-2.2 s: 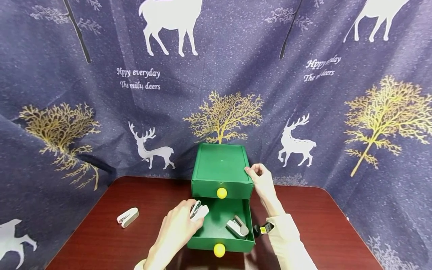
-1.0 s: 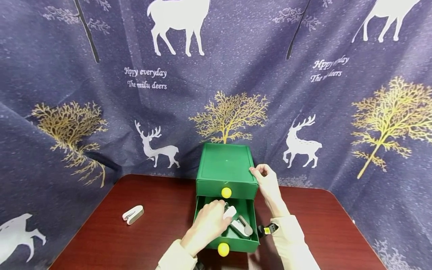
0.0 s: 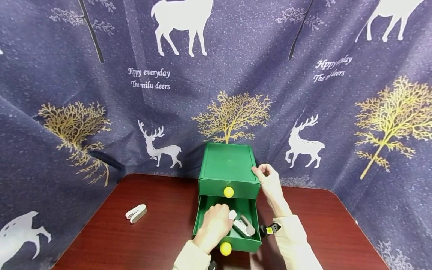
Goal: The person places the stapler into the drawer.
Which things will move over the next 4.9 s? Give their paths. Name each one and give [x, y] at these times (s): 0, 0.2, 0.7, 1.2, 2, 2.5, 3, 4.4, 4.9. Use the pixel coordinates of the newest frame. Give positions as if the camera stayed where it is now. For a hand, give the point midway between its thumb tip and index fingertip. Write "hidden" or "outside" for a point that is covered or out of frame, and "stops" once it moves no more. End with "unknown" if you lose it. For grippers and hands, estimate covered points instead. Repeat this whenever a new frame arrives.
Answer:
small white stapler: [136, 214] [136, 214] [136, 214] [136, 214] [136, 214] [136, 214] [136, 214] [138, 213] [145, 209]
left hand: [228, 221] [227, 222] [227, 221] [232, 215] [208, 208] [169, 202] [150, 207] [135, 219] [142, 214]

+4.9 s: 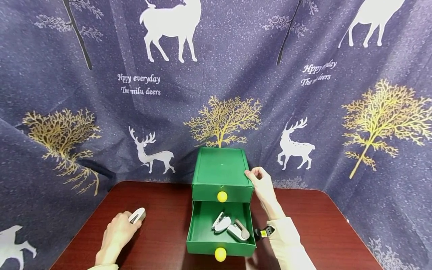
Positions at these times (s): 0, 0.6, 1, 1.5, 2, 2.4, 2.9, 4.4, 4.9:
small white stapler: [136, 217] [150, 210] [160, 208] [177, 210] [194, 213] [203, 215] [206, 216] [207, 219] [207, 220]
left hand: [134, 222] [148, 214] [159, 212] [176, 215] [194, 217] [202, 219] [203, 219] [204, 224] [207, 221]

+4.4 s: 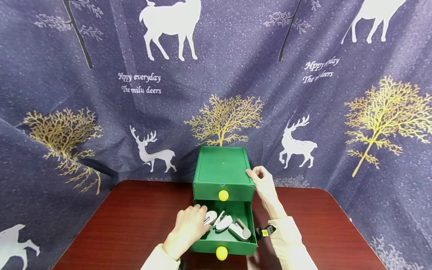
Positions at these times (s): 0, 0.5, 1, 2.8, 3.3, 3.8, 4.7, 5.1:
small white stapler: [223, 222] [223, 222] [223, 222] [223, 222] [223, 222] [223, 217] [223, 206] [222, 203]
small white stapler: [209, 218] [209, 219] [207, 220] [207, 220] [207, 220] [207, 215] [209, 205] [208, 202]
green drawer with yellow knob: [223, 229] [223, 229] [223, 229] [222, 230] [223, 229] [222, 225] [223, 215] [223, 214]
left hand: [205, 223] [208, 220] [207, 224] [222, 257] [223, 256] [223, 248] [223, 230] [222, 223]

